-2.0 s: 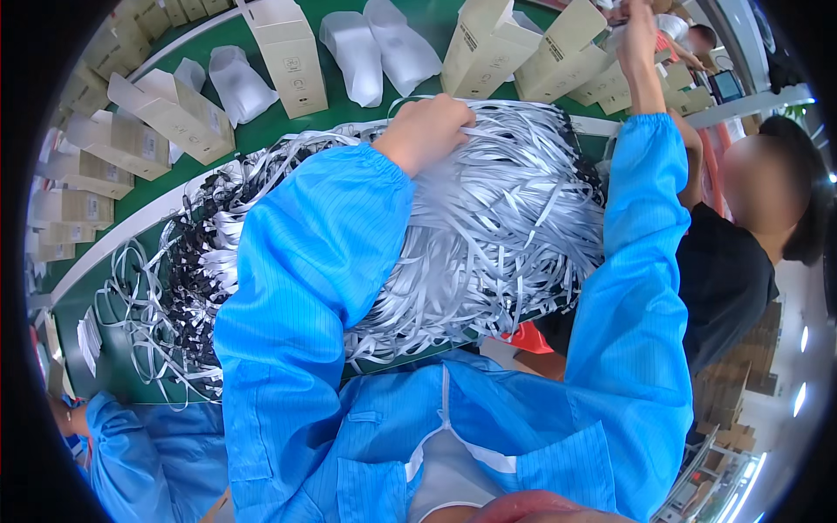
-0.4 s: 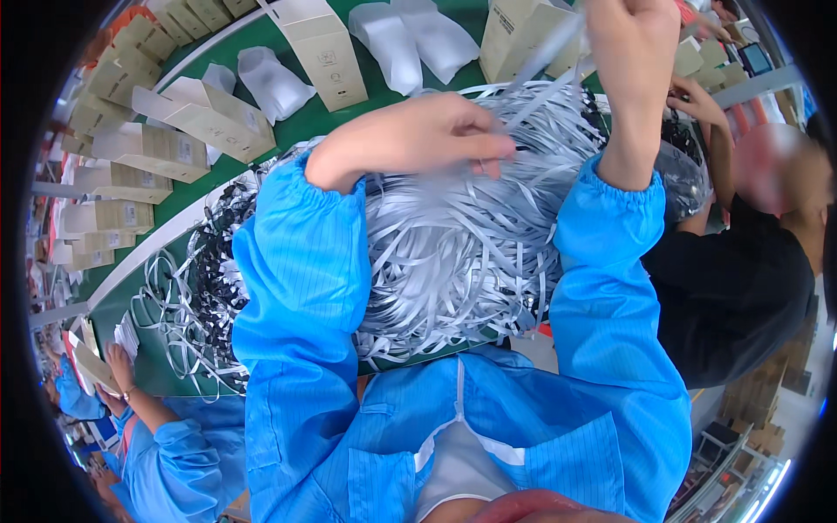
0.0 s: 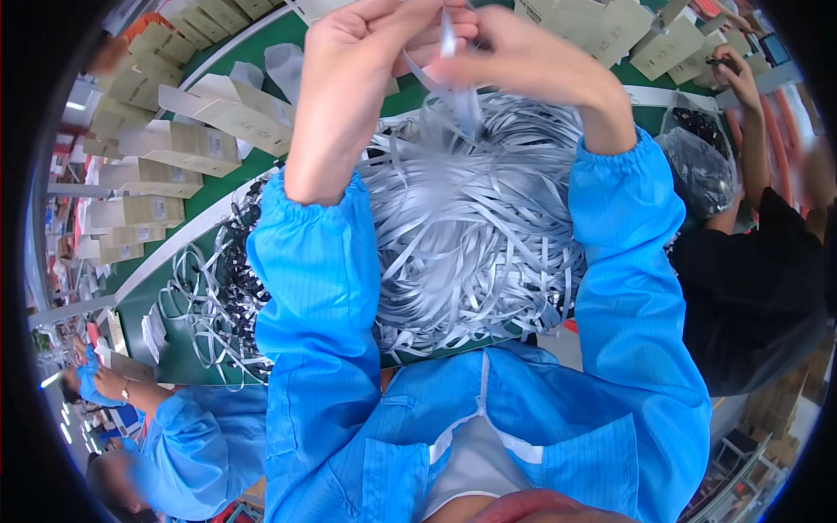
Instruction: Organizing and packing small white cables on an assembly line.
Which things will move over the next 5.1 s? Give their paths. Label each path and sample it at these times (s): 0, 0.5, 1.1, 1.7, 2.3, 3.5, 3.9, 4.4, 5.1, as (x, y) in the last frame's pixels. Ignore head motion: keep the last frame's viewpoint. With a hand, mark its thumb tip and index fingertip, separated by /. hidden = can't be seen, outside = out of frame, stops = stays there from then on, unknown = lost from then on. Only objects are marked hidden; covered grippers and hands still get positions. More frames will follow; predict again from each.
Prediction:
open beige cardboard box: (562, 20) (562, 20) (562, 20) (562, 20) (562, 20) hidden hidden hidden (484, 64)
flat white cable: (449, 65) (439, 8) outside hidden hidden hidden hidden hidden hidden
flat white cable: hidden hidden hidden hidden (344, 82) hidden (419, 12) (446, 12) (518, 19)
left hand: outside/(457, 3) (402, 4)/(411, 10) (465, 105)/(461, 100) (468, 119)/(471, 110) (151, 8)/outside outside (381, 5)/(388, 3) (495, 45)/outside (518, 105)/(470, 26)
right hand: (432, 38)/(414, 44) outside/(482, 8) outside outside (339, 155)/(319, 129) (364, 29)/(434, 27) outside outside outside

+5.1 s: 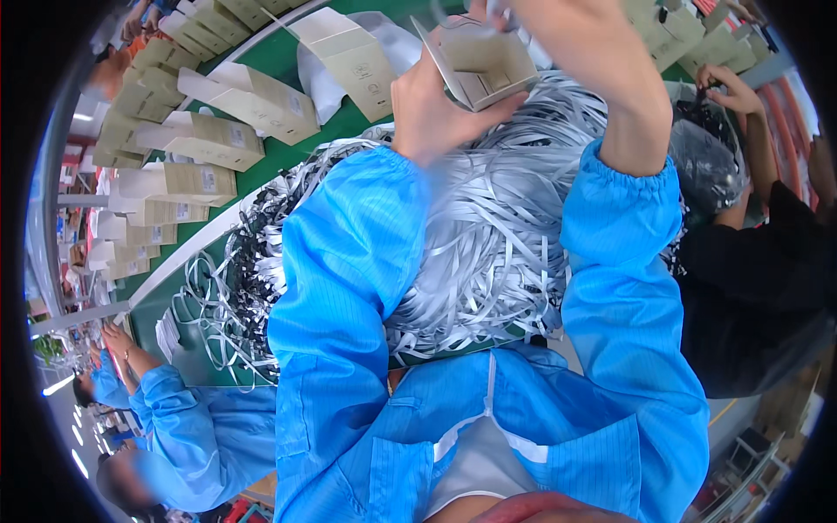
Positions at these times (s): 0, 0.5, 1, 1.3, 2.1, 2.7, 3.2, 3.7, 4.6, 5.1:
open beige cardboard box: (481, 63) (467, 51) (460, 71) (471, 68) (422, 79) (411, 50) stops
flat white cable: (497, 13) (460, 69) (468, 68) (472, 67) hidden hidden hidden hidden hidden hidden
flat white cable: hidden hidden hidden hidden hidden hidden hidden (278, 115) (441, 92) (309, 145)
left hand: (517, 101)/(469, 29) (509, 96)/(451, 31) (508, 117)/(465, 46) (516, 115)/(471, 41) (451, 106)/(435, 60) (439, 145)/(451, 121) (441, 137)/(462, 119) (244, 109)/(266, 54) (437, 192)/(443, 183) (247, 84)/(287, 79)
right hand: outside (499, 38)/outside (464, 86)/(450, 64) (495, 65)/(482, 21) (469, 52)/(481, 31) outside outside (238, 140)/(241, 79) outside (268, 61)/(324, 86)

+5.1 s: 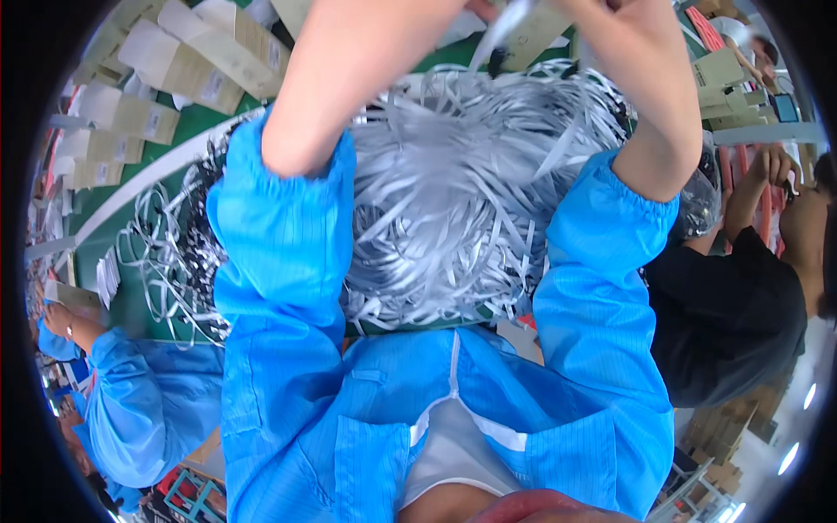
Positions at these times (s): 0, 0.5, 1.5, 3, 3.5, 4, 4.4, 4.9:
flat white cable: (504, 29) (545, 51) outside outside hidden hidden hidden hidden
flat white cable: hidden hidden hidden hidden hidden hidden (585, 33) outside
left hand: outside outside/(574, 3) (500, 139)/(480, 115) (467, 107)/(443, 103) (456, 78)/(461, 64) (468, 84)/(468, 77) (549, 26)/(541, 5) unknown

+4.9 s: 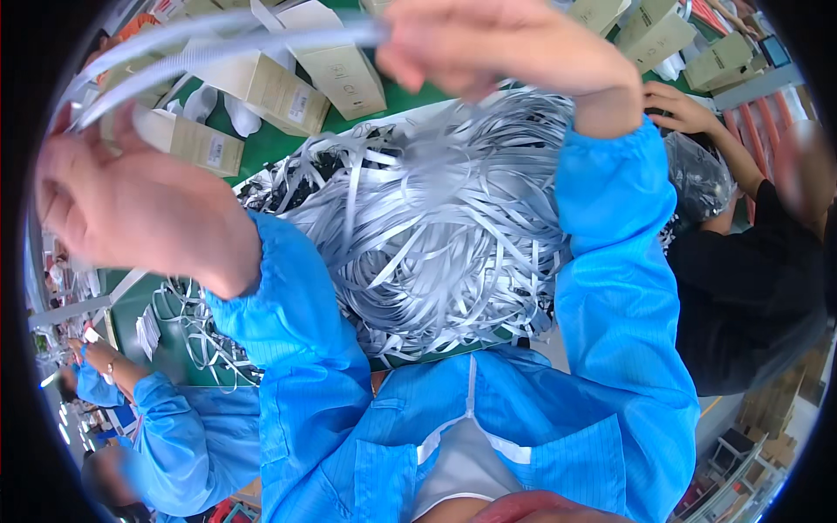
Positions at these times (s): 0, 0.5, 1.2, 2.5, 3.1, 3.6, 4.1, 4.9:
flat white cable: (222, 42) (461, 66) (532, 22) (400, 93) (367, 29) (360, 66) outside hidden
right hand: (410, 72)/(392, 84) (495, 20)/(478, 20) outside (450, 83)/(453, 61) (366, 34)/(386, 27) (342, 23)/(318, 8) unknown

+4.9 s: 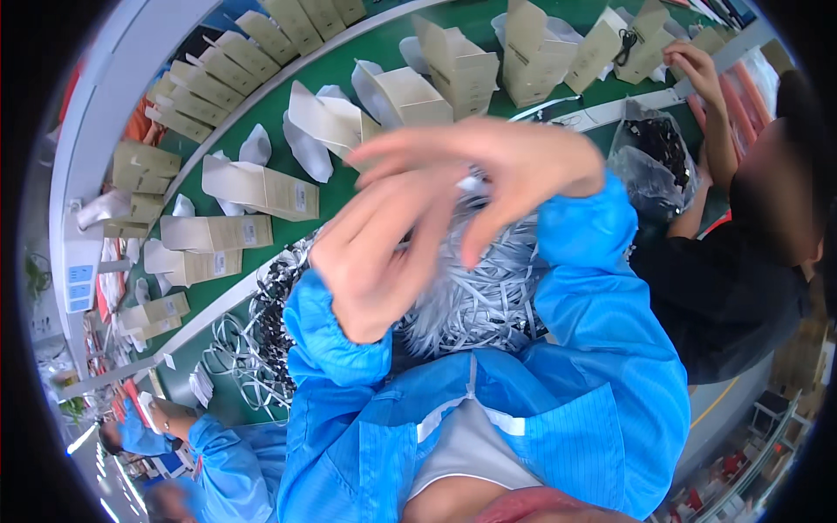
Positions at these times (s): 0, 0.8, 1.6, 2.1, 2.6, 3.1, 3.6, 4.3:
flat white cable: (471, 183) (464, 154) (504, 86) (526, 50) (539, 30) hidden hidden hidden
left hand: (432, 192)/(440, 179) (497, 222)/(483, 160) (340, 154)/(392, 93) (381, 143)/(431, 123) (463, 199)/(447, 195) (467, 208)/(454, 199) (466, 211)/(455, 199) (428, 253)/(456, 242)
right hand: (452, 252)/(374, 173) (477, 104)/(475, 114) (399, 179)/(372, 154) (565, 29)/(555, 11) (525, 19)/(525, 6) (557, 96)/(562, 93) (561, 107)/(563, 102) (517, 288)/(505, 163)

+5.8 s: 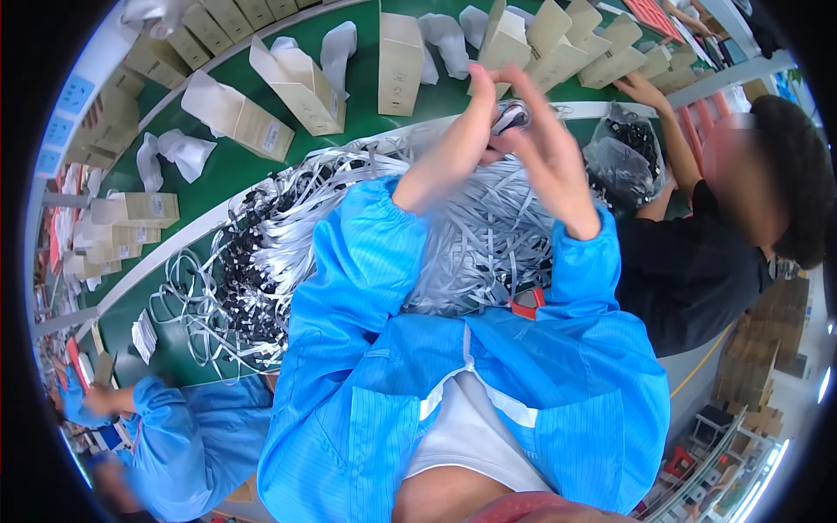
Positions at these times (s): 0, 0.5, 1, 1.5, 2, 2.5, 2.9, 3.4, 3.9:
flat white cable: (510, 118) (618, 63) hidden hidden hidden hidden hidden hidden hidden
left hand: (467, 62)/(514, 84) (494, 84)/(503, 97) (508, 121)/(488, 130) (495, 160)/(503, 136) (493, 169)/(511, 156) (499, 174)/(511, 162) (515, 134)/(515, 109) (503, 137)/(499, 117) (562, 135)/(565, 116)
right hand: (517, 122)/(513, 95) (650, 57)/(648, 45) (581, 36)/(586, 22) (537, 98)/(535, 92) (548, 98)/(545, 95) (562, 118)/(562, 113) (597, 120)/(597, 111) (531, 95)/(530, 84) (641, 76)/(624, 59)

